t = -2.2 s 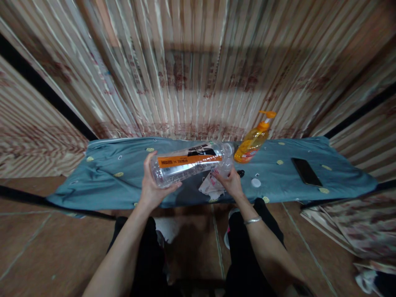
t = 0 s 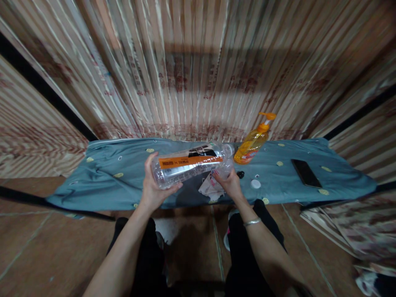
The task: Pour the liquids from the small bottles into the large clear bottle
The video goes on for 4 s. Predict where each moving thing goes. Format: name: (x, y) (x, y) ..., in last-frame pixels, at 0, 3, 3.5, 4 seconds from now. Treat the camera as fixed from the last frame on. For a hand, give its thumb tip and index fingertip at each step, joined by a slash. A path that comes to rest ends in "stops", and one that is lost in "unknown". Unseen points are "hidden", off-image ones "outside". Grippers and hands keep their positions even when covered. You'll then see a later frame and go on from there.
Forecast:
large clear bottle with orange and black label: (189, 166) (185, 173) (180, 173) (181, 171)
left hand: (184, 183)/(156, 154) (179, 191)/(159, 170) (174, 191)/(152, 169) (177, 189)/(152, 167)

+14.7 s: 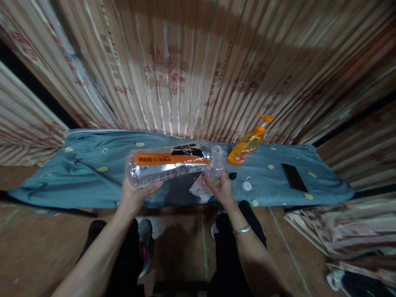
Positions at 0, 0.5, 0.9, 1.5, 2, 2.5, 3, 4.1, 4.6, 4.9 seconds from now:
left hand: (163, 181)/(147, 162) (164, 181)/(146, 166) (165, 182)/(147, 171) (164, 185)/(148, 171) (164, 184)/(148, 170) (164, 183)/(148, 168) (165, 182)/(149, 172) (163, 182)/(150, 174) unknown

